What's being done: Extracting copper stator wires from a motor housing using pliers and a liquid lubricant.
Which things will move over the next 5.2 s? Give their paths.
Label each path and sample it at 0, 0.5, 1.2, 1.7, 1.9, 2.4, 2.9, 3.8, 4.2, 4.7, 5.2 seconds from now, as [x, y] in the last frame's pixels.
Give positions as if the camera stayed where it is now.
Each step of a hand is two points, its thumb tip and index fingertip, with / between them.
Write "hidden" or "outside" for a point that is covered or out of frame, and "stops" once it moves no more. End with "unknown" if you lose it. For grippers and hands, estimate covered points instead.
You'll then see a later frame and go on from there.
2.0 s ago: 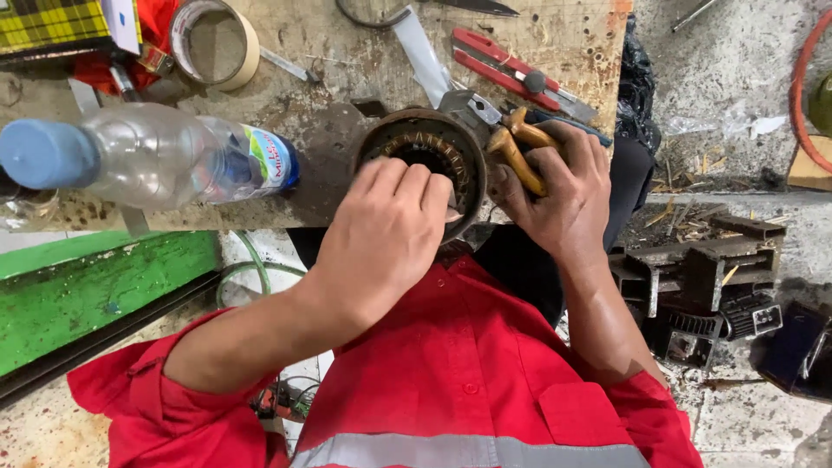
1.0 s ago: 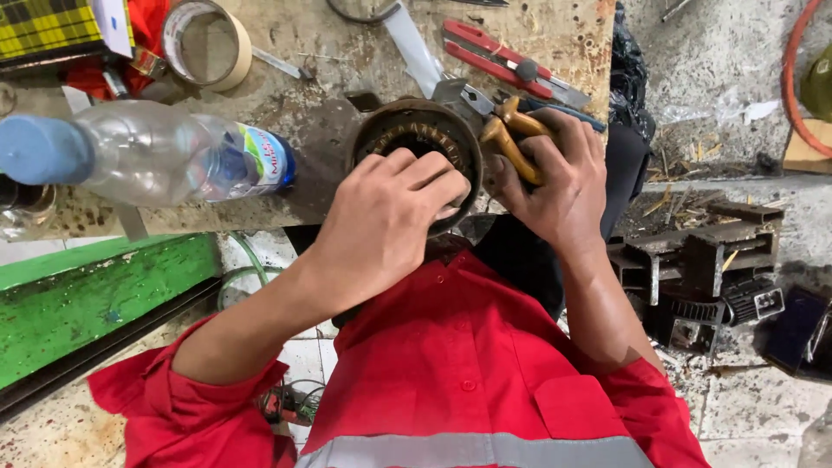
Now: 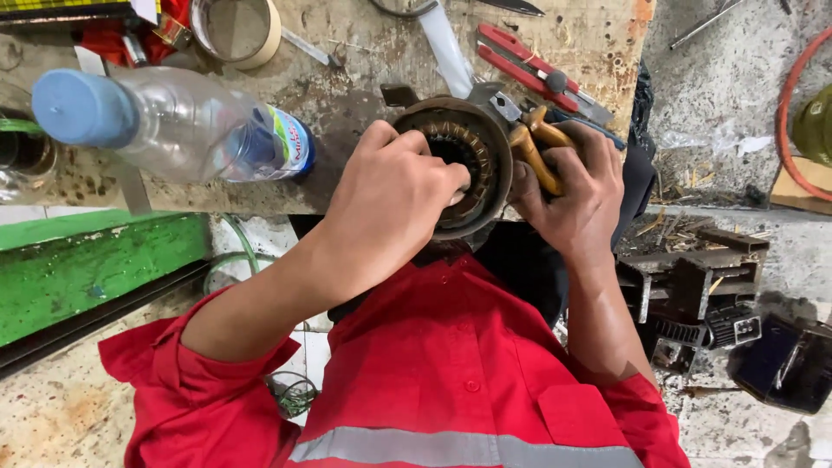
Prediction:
yellow-handled pliers: [525, 126] [528, 125] [569, 184] [523, 168] [523, 167] [518, 193] [534, 191] [577, 213] [573, 224] [634, 150] [596, 142]
left hand: [434, 180]/[447, 200] [442, 180]/[449, 177] [468, 238]/[393, 139] [463, 237]/[406, 194] [463, 235]/[406, 193] [466, 234]/[409, 192] [469, 229]/[405, 196] [469, 227]/[403, 197] [472, 233]/[403, 195] [464, 223]/[438, 185] [467, 176]/[456, 192]
right hand: [520, 161]/[546, 154] [521, 159]/[545, 155] [575, 219]/[626, 204] [539, 208]/[559, 146] [537, 207]/[538, 146] [512, 209]/[592, 198] [543, 151]/[574, 205] [623, 184]/[625, 242] [612, 236]/[635, 253] [647, 175]/[629, 182] [596, 171]/[603, 176]

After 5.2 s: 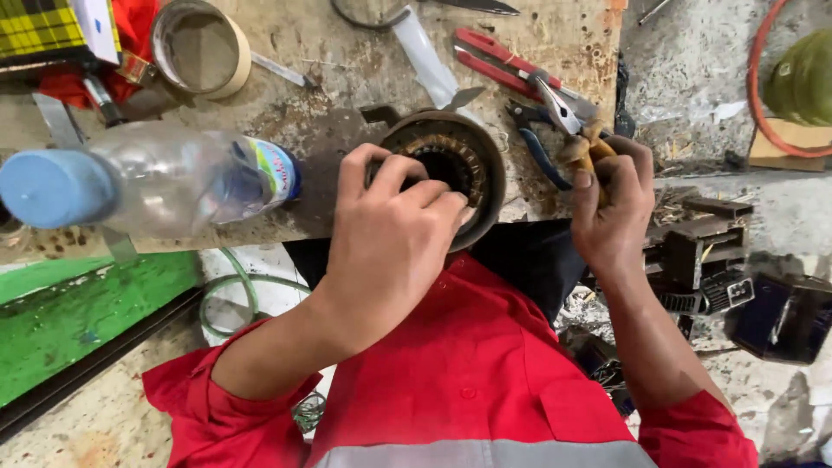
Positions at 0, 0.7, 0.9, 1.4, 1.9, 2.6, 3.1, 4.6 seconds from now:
left hand: [461, 195]/[452, 212] [486, 205]/[465, 202] [486, 198]/[472, 200] [485, 155]/[485, 161] [469, 196]/[453, 212] [483, 199]/[479, 199] [443, 209]/[447, 217] [484, 270]/[459, 110]

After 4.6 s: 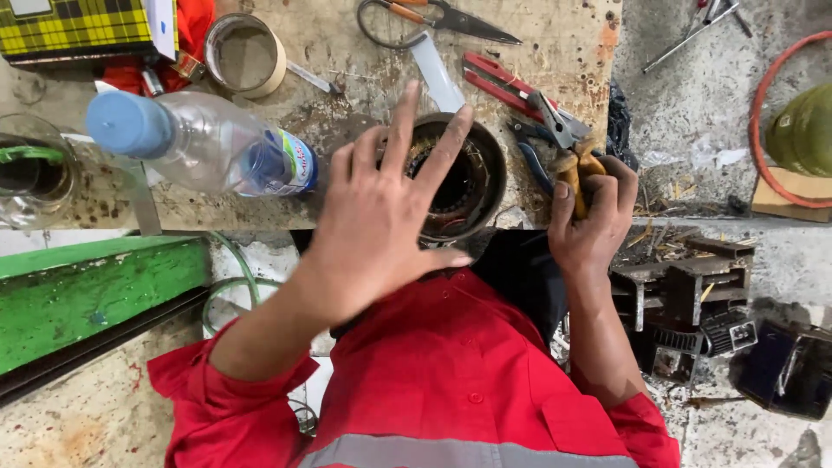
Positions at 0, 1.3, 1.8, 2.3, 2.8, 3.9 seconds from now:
yellow-handled pliers: [576, 153] [505, 153] stops
clear plastic bottle with light blue cap and blue liquid: [211, 144] [211, 144] [211, 144] [211, 144] [211, 144] [509, 53]
left hand: [477, 264]/[463, 108] [468, 236]/[406, 110] [446, 145]/[424, 99] [446, 147]/[442, 93] [443, 182]/[430, 103] [431, 239]/[344, 150]
right hand: [567, 182]/[584, 184] [479, 231]/[512, 160] [495, 222]/[506, 157] [493, 221]/[506, 160] [511, 207]/[505, 162] [525, 115]/[474, 1]

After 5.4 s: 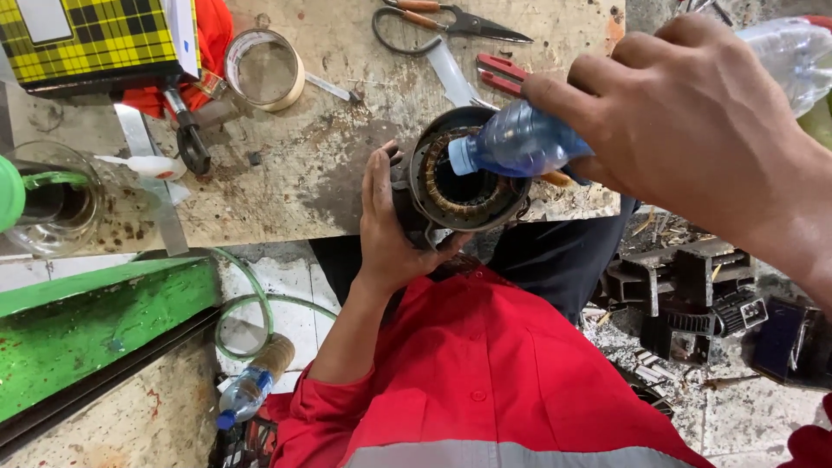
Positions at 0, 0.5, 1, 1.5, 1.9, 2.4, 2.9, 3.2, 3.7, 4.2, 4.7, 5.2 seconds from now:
clear plastic bottle with light blue cap and blue liquid: [657, 104] [655, 138] [695, 165] [723, 139] [690, 94] [627, 89] [640, 146] [678, 170] [699, 115] [634, 78] [631, 78] [712, 119]
right hand: [562, 161]/[539, 79] [572, 178]/[541, 121] [649, 225]/[605, 136] [675, 196]/[644, 96] [640, 155]/[619, 59] [573, 165]/[538, 64] [580, 203]/[533, 125] [628, 228]/[580, 140] [644, 172]/[616, 80] [601, 134]/[560, 51] [598, 128]/[564, 58] [669, 175]/[635, 87]

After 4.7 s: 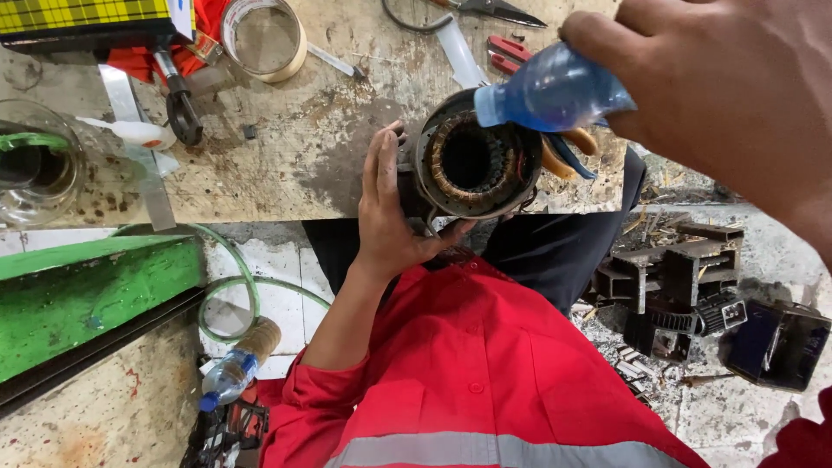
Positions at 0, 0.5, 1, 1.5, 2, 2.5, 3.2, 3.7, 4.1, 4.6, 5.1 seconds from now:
clear plastic bottle with light blue cap and blue liquid: [657, 58] [734, 108] [705, 157] [638, 102] [673, 65] [731, 115] [660, 150] [623, 93] [654, 70] [708, 84] [727, 139]
right hand: [616, 112]/[589, 33] [682, 166]/[656, 70] [653, 208]/[615, 116] [583, 149]/[548, 85] [627, 122]/[597, 36] [678, 175]/[651, 73] [616, 199]/[567, 122] [564, 138]/[532, 75] [604, 136]/[575, 49] [659, 139]/[634, 51] [676, 186]/[646, 106]

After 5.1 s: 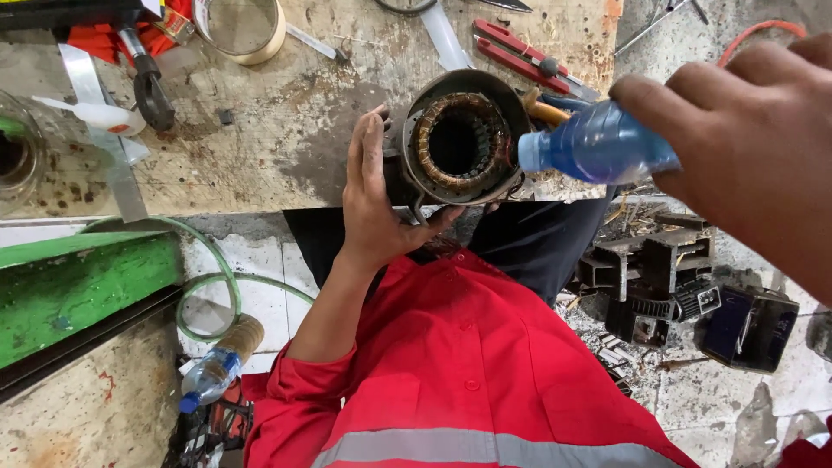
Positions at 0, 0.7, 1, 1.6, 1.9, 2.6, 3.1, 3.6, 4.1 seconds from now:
round motor housing with copper windings: [462, 140] [464, 140] [461, 139] [470, 137] [470, 137] [470, 137] [470, 137] [479, 122] [472, 133]
yellow-handled pliers: [532, 107] [532, 107] [532, 107] [532, 107] [532, 107] [539, 101] [541, 72] stops
clear plastic bottle with light blue cap and blue liquid: [702, 124] [625, 102] [618, 56] outside outside [281, 51] [298, 51] stops
left hand: [457, 206]/[376, 125] [458, 206]/[377, 129] [458, 204]/[379, 126] [429, 235]/[375, 101] [472, 91]/outside [338, 101]/[244, 52] [484, 209]/[374, 127] [483, 183]/[382, 109] [484, 206]/[379, 139]
right hand: [654, 172]/[625, 91] [581, 145]/[536, 78] [569, 129]/[532, 36] [550, 52]/outside [412, 9]/outside [527, 136]/[549, 79] [561, 147]/[537, 100] [526, 171]/[541, 107] [511, 183]/[532, 118]

